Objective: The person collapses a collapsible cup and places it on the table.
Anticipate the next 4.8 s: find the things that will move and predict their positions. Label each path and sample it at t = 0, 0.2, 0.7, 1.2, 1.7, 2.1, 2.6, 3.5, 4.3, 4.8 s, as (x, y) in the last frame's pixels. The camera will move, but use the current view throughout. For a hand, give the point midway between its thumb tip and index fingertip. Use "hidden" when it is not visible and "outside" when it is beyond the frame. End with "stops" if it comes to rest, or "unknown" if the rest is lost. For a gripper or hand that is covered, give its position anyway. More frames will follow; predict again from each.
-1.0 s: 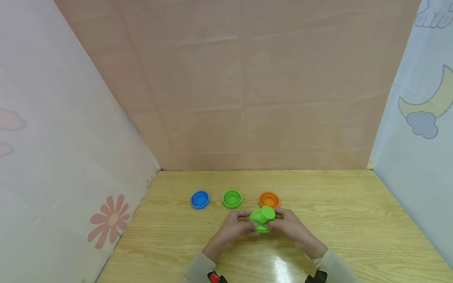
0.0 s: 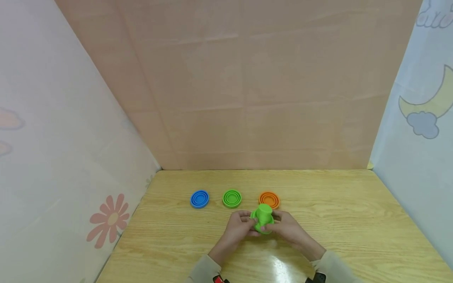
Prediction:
green collapsible cup: (263, 219) (263, 220) (264, 220) (264, 221) (261, 219) (260, 219) (262, 220) (262, 229) stops

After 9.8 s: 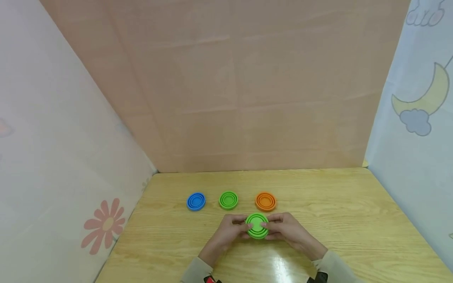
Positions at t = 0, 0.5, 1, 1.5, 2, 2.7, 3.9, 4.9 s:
green collapsible cup: (257, 226) (256, 224) (258, 224) (261, 220) (260, 222) (264, 226) (267, 215) (298, 199)
left hand: (257, 224) (255, 224) (257, 225) (256, 224) (259, 225) (261, 225) (263, 214) (295, 200)
right hand: (264, 227) (264, 223) (263, 223) (268, 221) (268, 227) (276, 221) (281, 217) (312, 199)

